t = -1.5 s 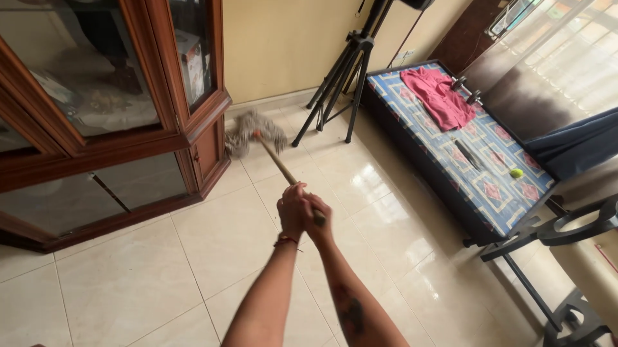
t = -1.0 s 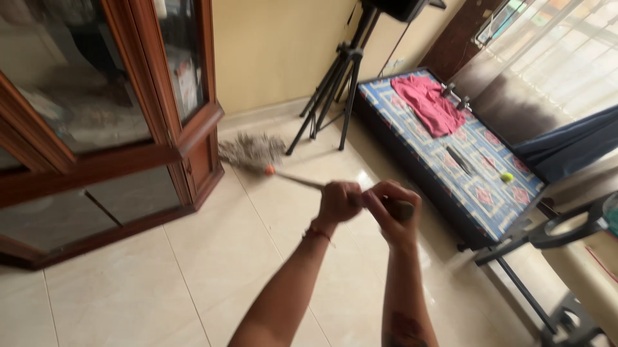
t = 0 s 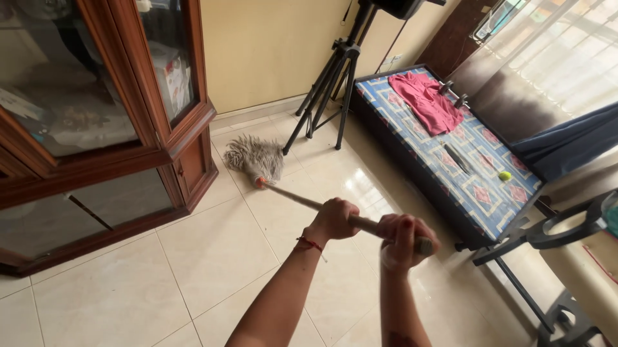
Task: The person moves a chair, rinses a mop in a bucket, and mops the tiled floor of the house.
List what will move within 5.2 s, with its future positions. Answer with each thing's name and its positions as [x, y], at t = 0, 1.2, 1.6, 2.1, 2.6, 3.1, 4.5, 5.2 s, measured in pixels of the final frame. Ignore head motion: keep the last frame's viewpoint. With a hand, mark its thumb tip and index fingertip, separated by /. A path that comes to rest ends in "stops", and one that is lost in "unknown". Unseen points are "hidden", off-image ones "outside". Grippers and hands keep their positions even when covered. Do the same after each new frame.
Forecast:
string mop with wooden handle: [292, 197] outside outside outside outside outside outside hidden
left hand: [368, 218]/[349, 222] outside outside outside outside outside outside unknown
right hand: [409, 219]/[395, 231] outside outside outside unknown

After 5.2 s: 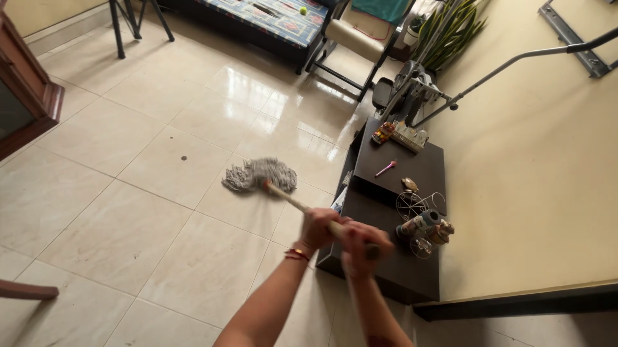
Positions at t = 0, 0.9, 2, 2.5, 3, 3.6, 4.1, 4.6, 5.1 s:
string mop with wooden handle: [288, 198] [327, 252] outside [316, 308] outside outside outside outside outside
left hand: [346, 222]/[335, 223] [397, 273]/[387, 274] outside outside/[324, 336] outside outside outside outside outside
right hand: [353, 228]/[354, 231] [421, 293]/[421, 313] outside outside outside outside outside outside outside

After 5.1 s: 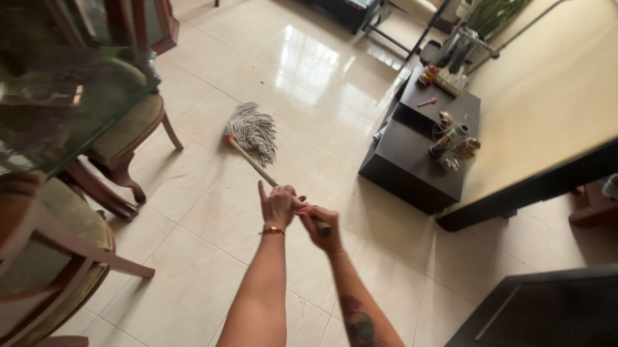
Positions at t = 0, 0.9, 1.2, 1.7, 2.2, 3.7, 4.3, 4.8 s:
string mop with wooden handle: [255, 165] [222, 139] [210, 133] [213, 123] [288, 215] [157, 164] [212, 176] [258, 179]
left hand: [307, 196]/[294, 197] [279, 170]/[269, 176] [273, 142]/[266, 154] [263, 168]/[260, 153] [364, 199]/[355, 197] [224, 185]/[213, 178] [304, 174]/[294, 179] [322, 187]/[311, 184]
right hand: [302, 211]/[302, 212] [281, 179]/[277, 183] [274, 143]/[275, 160] [255, 163]/[257, 167] [475, 162]/[466, 175] [220, 197]/[222, 192] [318, 194]/[324, 197] [335, 194]/[332, 202]

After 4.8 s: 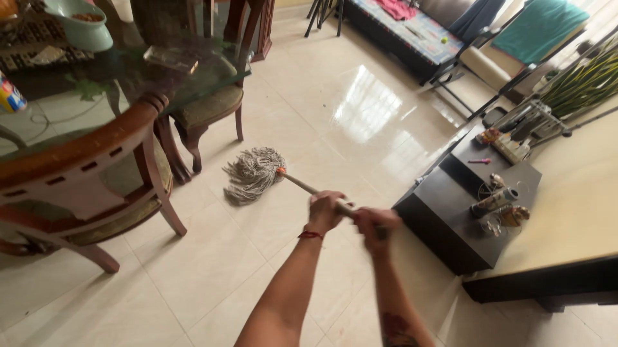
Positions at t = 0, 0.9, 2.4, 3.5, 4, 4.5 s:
string mop with wooden handle: [299, 183] [307, 97] [412, 111] [371, 158] [315, 211] [240, 277]
left hand: [352, 207]/[343, 203] [329, 131]/[328, 124] [452, 149]/[447, 129] [414, 170]/[410, 174] [389, 216]/[384, 220] [341, 276]/[337, 277]
right hand: [360, 210]/[356, 217] [322, 134]/[324, 132] [457, 125]/[454, 134] [442, 120]/[433, 134] [415, 176]/[403, 191] [354, 253]/[339, 269]

